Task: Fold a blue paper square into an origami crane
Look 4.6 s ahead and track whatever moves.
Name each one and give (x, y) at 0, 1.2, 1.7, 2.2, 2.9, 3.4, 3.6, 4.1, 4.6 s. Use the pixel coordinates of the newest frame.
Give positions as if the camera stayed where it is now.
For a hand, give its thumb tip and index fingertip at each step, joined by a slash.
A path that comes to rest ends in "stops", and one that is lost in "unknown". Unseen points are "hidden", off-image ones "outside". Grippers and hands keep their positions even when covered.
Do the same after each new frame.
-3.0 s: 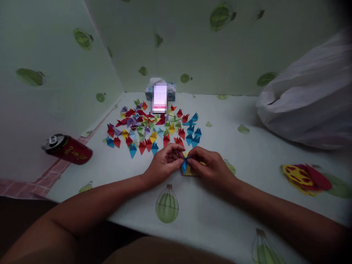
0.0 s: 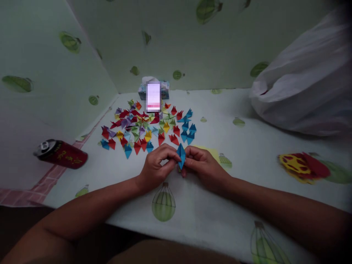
blue origami paper: (181, 156) (179, 155) (182, 152) (180, 154) (179, 156) (181, 162) (182, 164) (183, 167) (182, 169)
left hand: (177, 159)/(180, 162) (180, 155)/(179, 157) (182, 158)/(180, 154) (179, 159)/(174, 147) (175, 158)/(175, 150) (179, 175)/(179, 177) (180, 179)/(180, 180) (177, 167)/(185, 163) (180, 169)/(186, 161)
right hand: (180, 160)/(184, 162) (181, 157)/(186, 161) (181, 157)/(185, 159) (180, 159)/(184, 161) (182, 158)/(184, 159) (186, 164)/(185, 164) stops

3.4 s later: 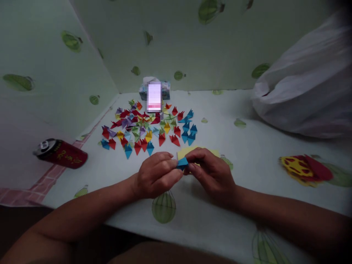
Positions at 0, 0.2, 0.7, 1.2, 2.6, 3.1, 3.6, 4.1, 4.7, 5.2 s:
blue origami paper: (183, 163) (184, 165) (184, 169) (183, 171) (179, 152) (179, 156) (184, 161) (181, 159) (181, 160) (180, 162)
left hand: (180, 176)/(180, 178) (182, 181)/(181, 181) (178, 168)/(187, 164) (181, 170)/(187, 162) (181, 160)/(180, 164) (173, 158)/(173, 162) (175, 159)/(178, 161) (178, 155)/(175, 149) (180, 160)/(178, 158) (180, 162)/(178, 159)
right hand: (187, 165)/(186, 165) (187, 167)/(186, 163) (187, 168)/(185, 164) (186, 166)/(183, 169) (184, 156)/(187, 158) (179, 162)/(184, 158) (185, 153)/(183, 158) (183, 156)/(183, 159) (185, 155)/(184, 164) (186, 157)/(185, 166)

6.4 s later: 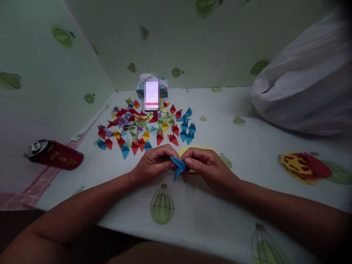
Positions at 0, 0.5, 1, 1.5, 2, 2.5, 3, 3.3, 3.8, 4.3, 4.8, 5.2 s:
left hand: (178, 164)/(178, 164) (179, 164)/(178, 159) (180, 163)/(175, 161) (179, 155)/(177, 159) (179, 158)/(174, 156) (179, 159)/(174, 157) (175, 157)/(173, 160) (176, 156)/(177, 155) (178, 162)/(175, 162) (176, 159)/(175, 158) stops
right hand: (183, 160)/(183, 169) (180, 161)/(183, 166) (180, 156)/(183, 163) (179, 160)/(184, 165) (179, 162)/(185, 168) (180, 163)/(185, 169) (179, 166)/(184, 173) stops

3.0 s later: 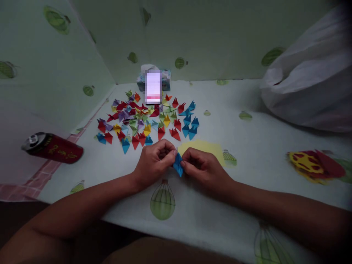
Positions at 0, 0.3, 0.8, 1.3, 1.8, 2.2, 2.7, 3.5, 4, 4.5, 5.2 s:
blue origami paper: (178, 164) (179, 162) (179, 166) (180, 163) (180, 163) (180, 164) (178, 166) (183, 157) (185, 155) (182, 156) (179, 149)
right hand: (181, 162)/(186, 169) (182, 161)/(187, 167) (181, 163)/(187, 170) (182, 162)/(187, 168) (183, 161)/(186, 167) (183, 162)/(187, 169) (182, 163)/(187, 170) (185, 155)/(188, 161) (187, 153)/(190, 158) (183, 157)/(189, 158) (183, 155)/(187, 150)

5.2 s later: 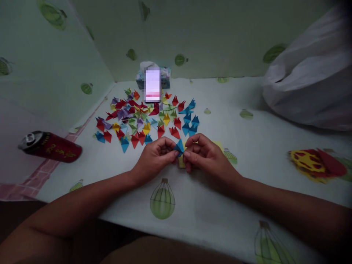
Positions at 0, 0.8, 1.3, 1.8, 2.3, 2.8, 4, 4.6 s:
blue origami paper: (179, 147) (180, 150) (183, 154) (184, 156) (184, 156) (184, 154) (182, 159) (181, 158)
left hand: (181, 153)/(176, 152) (180, 154)/(178, 152) (179, 150)/(178, 153) (183, 155)/(180, 157) (183, 156)/(180, 159) (181, 151)/(179, 156) (184, 156)/(178, 159) (185, 156)/(177, 158)
right hand: (183, 154)/(187, 149) (183, 158)/(185, 157) (182, 152)/(189, 156) (182, 155)/(191, 158) (181, 156)/(190, 159) (182, 153)/(189, 159) stops

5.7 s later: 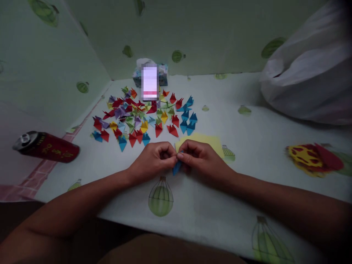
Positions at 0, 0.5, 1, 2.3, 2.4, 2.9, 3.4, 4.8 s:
blue origami paper: (177, 166) (182, 152) (182, 149) (180, 148) (179, 148) (178, 153) (180, 153) (181, 159)
left hand: (179, 160)/(174, 161) (184, 152)/(176, 158) (182, 152)/(176, 155) (180, 151)/(174, 150) (178, 149)/(172, 148) (178, 153)/(174, 151) (177, 150)/(174, 148) (180, 155)/(177, 146)
right hand: (177, 155)/(183, 159) (185, 143)/(191, 151) (185, 143)/(191, 149) (183, 145)/(189, 150) (183, 146)/(189, 151) (181, 152)/(182, 154) (184, 151)/(185, 156) (182, 152)/(184, 156)

